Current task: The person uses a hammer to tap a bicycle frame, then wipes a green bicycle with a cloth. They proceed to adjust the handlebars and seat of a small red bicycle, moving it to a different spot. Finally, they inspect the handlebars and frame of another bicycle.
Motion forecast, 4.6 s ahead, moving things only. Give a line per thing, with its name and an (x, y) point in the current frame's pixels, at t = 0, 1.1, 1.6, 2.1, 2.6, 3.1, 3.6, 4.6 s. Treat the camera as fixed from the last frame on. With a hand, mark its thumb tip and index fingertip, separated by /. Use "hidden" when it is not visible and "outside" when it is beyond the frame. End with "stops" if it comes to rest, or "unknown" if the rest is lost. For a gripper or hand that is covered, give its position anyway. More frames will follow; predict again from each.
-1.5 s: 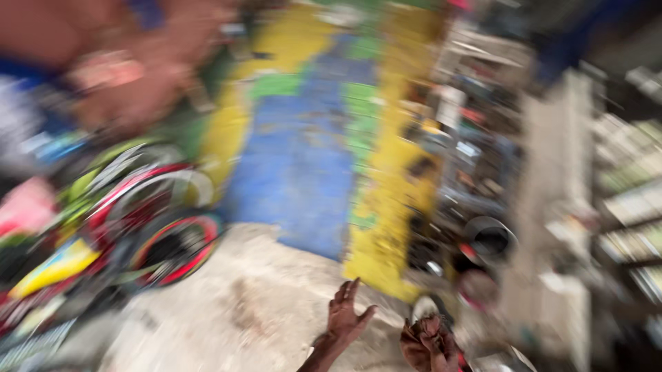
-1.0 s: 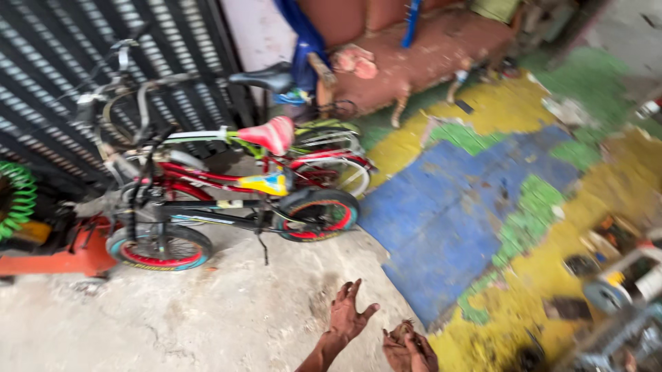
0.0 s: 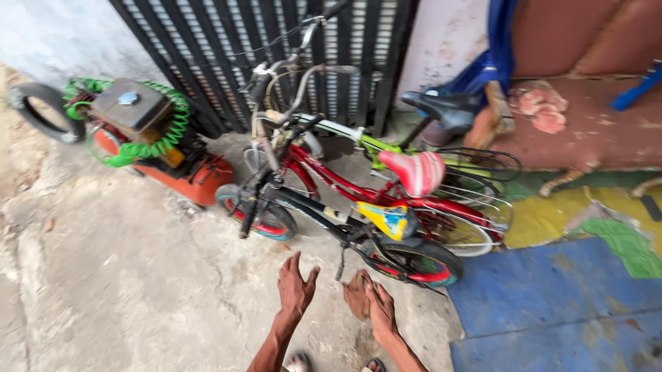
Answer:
brown cleaning rag: (357, 295) (265, 179) (269, 181) (255, 191) (254, 174) (253, 218) (286, 204) (281, 211)
small black bicycle with yellow seat: (333, 224) (321, 222) (322, 226) (323, 232) (321, 236) (317, 230) stops
left hand: (317, 269)/(297, 252) (258, 235)/(252, 229) (253, 254)/(248, 246) (254, 270)/(246, 258) (251, 279)/(244, 268) (252, 269)/(245, 259) (250, 263)/(242, 252) (259, 260)/(260, 245)
right hand: (369, 283)/(363, 285) (263, 190)/(272, 174) (279, 170)/(278, 167) (259, 192)/(267, 179) (256, 185)/(247, 172) (258, 231)/(255, 221) (280, 220)/(286, 199) (275, 216)/(283, 207)

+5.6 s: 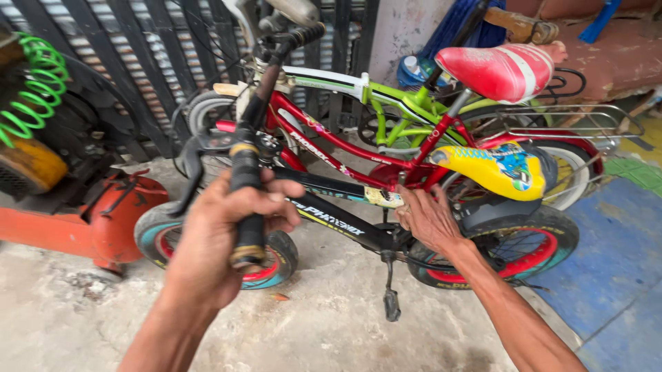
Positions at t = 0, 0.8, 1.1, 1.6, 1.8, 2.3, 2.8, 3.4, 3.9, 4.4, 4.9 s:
brown cleaning rag: (403, 202) (409, 198) (412, 196) (465, 195) (459, 210) (365, 205) (369, 226) (373, 248) (382, 243) (392, 238) (402, 232)
small black bicycle with yellow seat: (350, 209) (335, 205) (362, 211) (372, 214) (373, 214) (361, 217) (365, 217) stops
left hand: (270, 198)/(267, 178) (269, 226)/(270, 196) (279, 226)/(295, 203) (372, 200)/(350, 193) (372, 200)/(351, 193) (361, 205)/(351, 197) stops
right hand: (395, 214)/(397, 186) (352, 213)/(355, 184) (416, 226)/(419, 203) (461, 193)/(464, 192) (460, 209)/(465, 204) (366, 215)/(371, 197) (316, 222)/(331, 209) (350, 250)/(373, 227) (298, 241)/(306, 221) (374, 250)/(380, 231) (427, 225)/(445, 225)

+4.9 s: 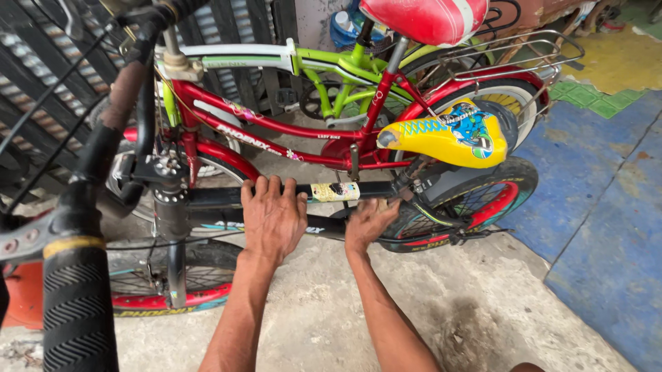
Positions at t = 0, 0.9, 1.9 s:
brown cleaning rag: (357, 211) (398, 206) (458, 183)
right hand: (381, 197)/(399, 192) (401, 206)/(415, 186) (454, 171)/(446, 161)

